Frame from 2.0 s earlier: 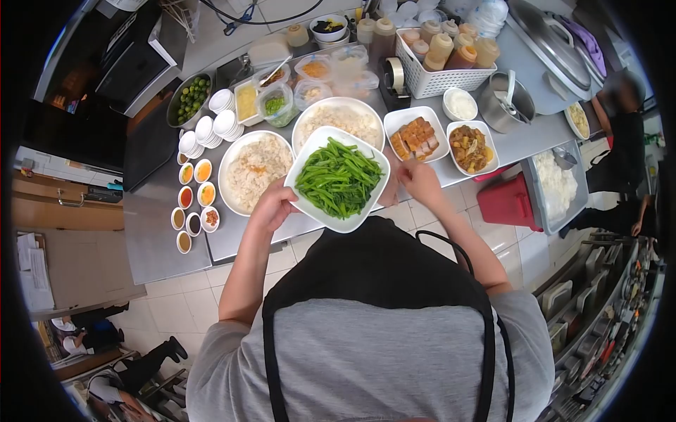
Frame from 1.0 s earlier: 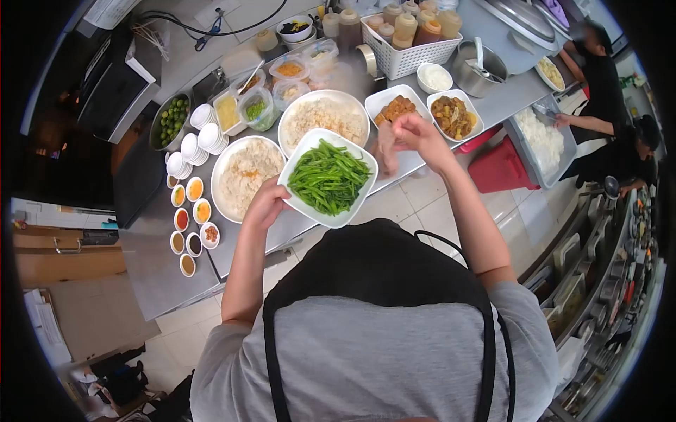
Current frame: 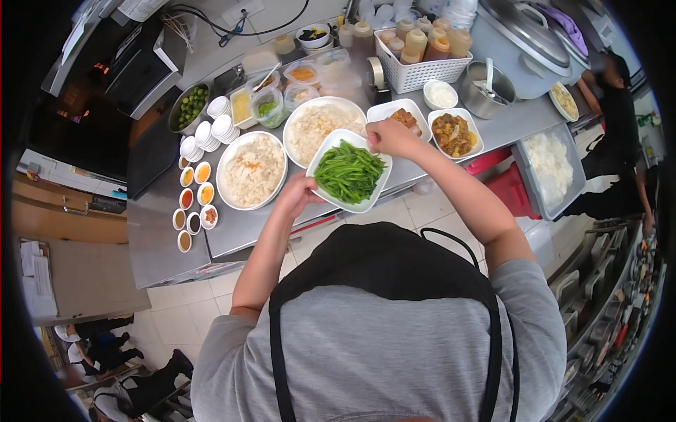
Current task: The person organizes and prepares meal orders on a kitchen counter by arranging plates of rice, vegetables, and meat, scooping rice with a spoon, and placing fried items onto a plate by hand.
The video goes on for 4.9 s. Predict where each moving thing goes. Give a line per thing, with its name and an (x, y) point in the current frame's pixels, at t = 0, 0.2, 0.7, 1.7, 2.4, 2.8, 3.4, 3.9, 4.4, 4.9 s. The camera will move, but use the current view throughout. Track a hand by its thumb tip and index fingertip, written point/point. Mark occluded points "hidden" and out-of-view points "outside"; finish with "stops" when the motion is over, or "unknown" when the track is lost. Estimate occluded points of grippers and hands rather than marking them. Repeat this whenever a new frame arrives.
white square bowl of green vegetables: (349, 171) (350, 175) (381, 187) (350, 158) (319, 167) (294, 221) (292, 210) (303, 194) stops
pink wiping cloth: (373, 141) (373, 134) (349, 157) (392, 156) (367, 176) (357, 175) (347, 176) (348, 164) (445, 173) (504, 128)
left hand: (315, 181)/(324, 170) (312, 178)/(323, 169) (345, 173)/(357, 166) (323, 173)/(329, 159) (296, 193)/(304, 181) (283, 248)/(288, 237) (287, 237)/(289, 226) (309, 220)/(309, 211) (294, 218)/(286, 213) (345, 169)/(345, 162)
right hand: (375, 144)/(376, 138) (368, 125)/(367, 120) (352, 161)/(352, 152) (385, 137)/(391, 133) (373, 177)/(373, 164) (370, 174)/(365, 170) (363, 178)/(353, 170) (357, 174)/(349, 157) (453, 182)/(449, 169) (507, 129)/(510, 119)

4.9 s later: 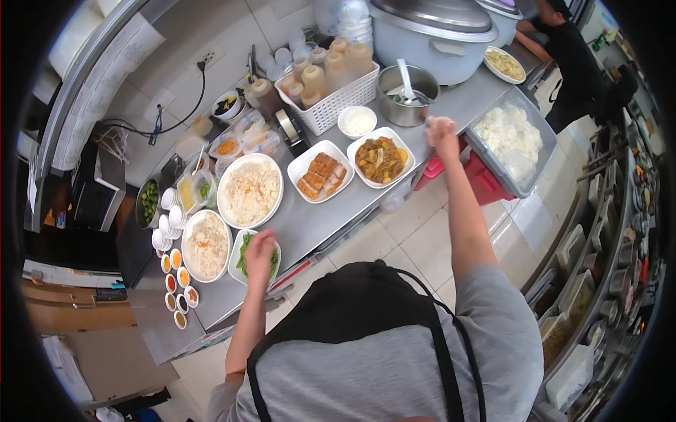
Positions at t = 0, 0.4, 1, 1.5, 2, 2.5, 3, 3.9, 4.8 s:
pink wiping cloth: (434, 129) (421, 160) (427, 178) (432, 194) (434, 136) (370, 236) (291, 230) (278, 222) (289, 220)
white square bowl of yellow curry: (381, 158) (381, 158) (415, 189) (389, 169) (376, 161) stops
left hand: (271, 238)/(271, 231) (367, 199)/(367, 193) (391, 206)/(397, 199) (375, 189)/(376, 180) (363, 187)/(365, 184) (353, 235)/(351, 224) (123, 203)/(118, 192) (40, 136)/(42, 135) (58, 119)/(51, 106)
right hand: (438, 128)/(437, 117) (424, 177)/(417, 165) (433, 169)/(419, 162) (439, 183)/(425, 178) (426, 144)/(426, 132) (368, 231)/(363, 224) (302, 240)/(292, 231) (285, 225)/(277, 217) (292, 228)/(286, 216)

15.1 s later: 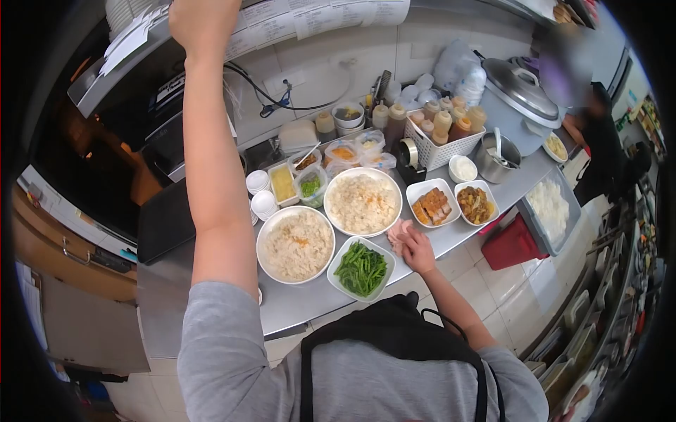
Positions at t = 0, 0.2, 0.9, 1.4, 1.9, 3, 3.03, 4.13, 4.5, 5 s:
left hand: outside outside outside outside outside outside outside outside outside (162, 24)/(147, 22)
right hand: (407, 242)/(402, 233) (406, 242)/(402, 232) (411, 249)/(411, 236) (409, 249)/(409, 238) (405, 243)/(407, 231) (410, 244)/(406, 233) (411, 244)/(406, 233) (406, 244)/(404, 233) (470, 183)/(468, 175) (516, 149)/(515, 150)

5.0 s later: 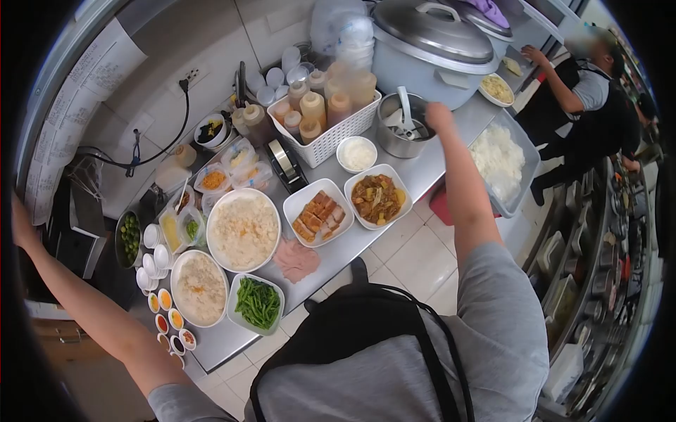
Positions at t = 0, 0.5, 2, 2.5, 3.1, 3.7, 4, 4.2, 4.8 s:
metal spoon: hidden hidden (260, 221) (246, 201) (224, 209) (223, 212) (224, 215) (216, 221) (204, 240)
right hand: (431, 111)/(431, 111) (362, 162)/(334, 155) (278, 212)/(279, 211) (263, 192)/(263, 192) (239, 199)/(235, 199) (237, 210)/(236, 209) (232, 215)/(232, 215) (228, 223)/(225, 221) (219, 233)/(211, 235)

